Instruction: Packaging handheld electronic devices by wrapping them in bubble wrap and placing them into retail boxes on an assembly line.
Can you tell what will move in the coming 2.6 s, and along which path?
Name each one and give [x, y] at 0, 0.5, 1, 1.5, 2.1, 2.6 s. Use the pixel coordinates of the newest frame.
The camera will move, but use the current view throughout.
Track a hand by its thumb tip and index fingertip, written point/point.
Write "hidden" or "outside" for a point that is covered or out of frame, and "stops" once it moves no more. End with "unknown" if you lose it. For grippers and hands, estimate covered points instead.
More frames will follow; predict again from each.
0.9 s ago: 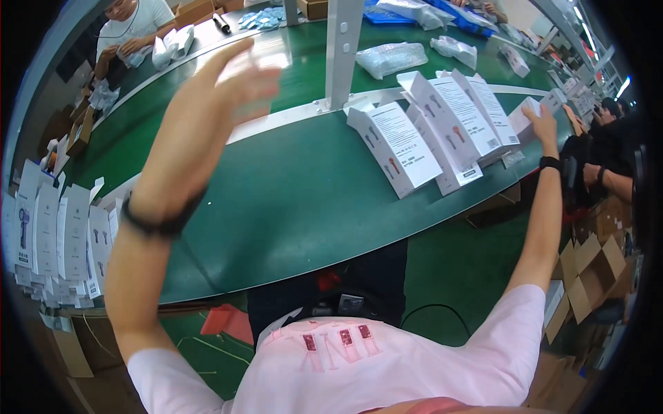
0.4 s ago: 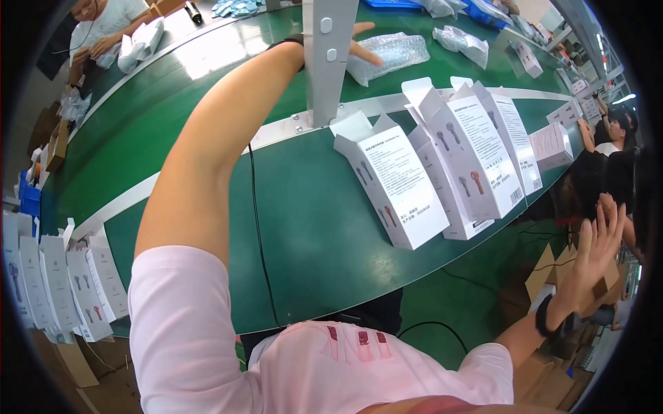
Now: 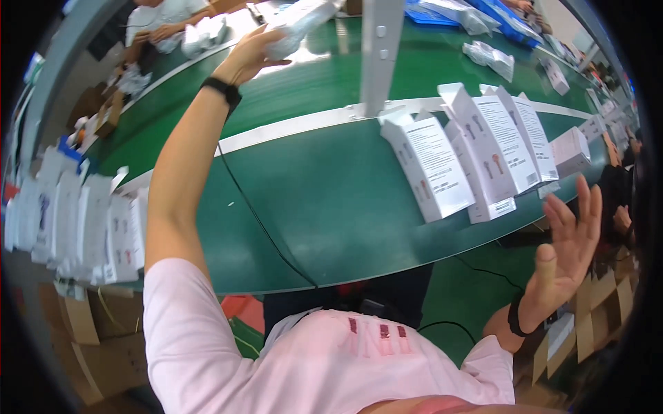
bubble-wrapped light blue device: [300, 23] [200, 317] [225, 302] [247, 285] [478, 279] [401, 286]
open white retail box: [430, 166] [430, 166] [430, 166] [430, 166] [430, 166] [368, 190]
left hand: [284, 32]/[286, 27] [215, 273]/[287, 253] [237, 257]/[299, 247] [239, 300]/[260, 245] [408, 99]/[387, 126] [322, 113]/[356, 125]
right hand: [545, 245]/[592, 188] [307, 249]/[283, 189] [270, 304]/[234, 301] [335, 284]/[325, 255] [499, 237]/[503, 220] [379, 247]/[384, 212]

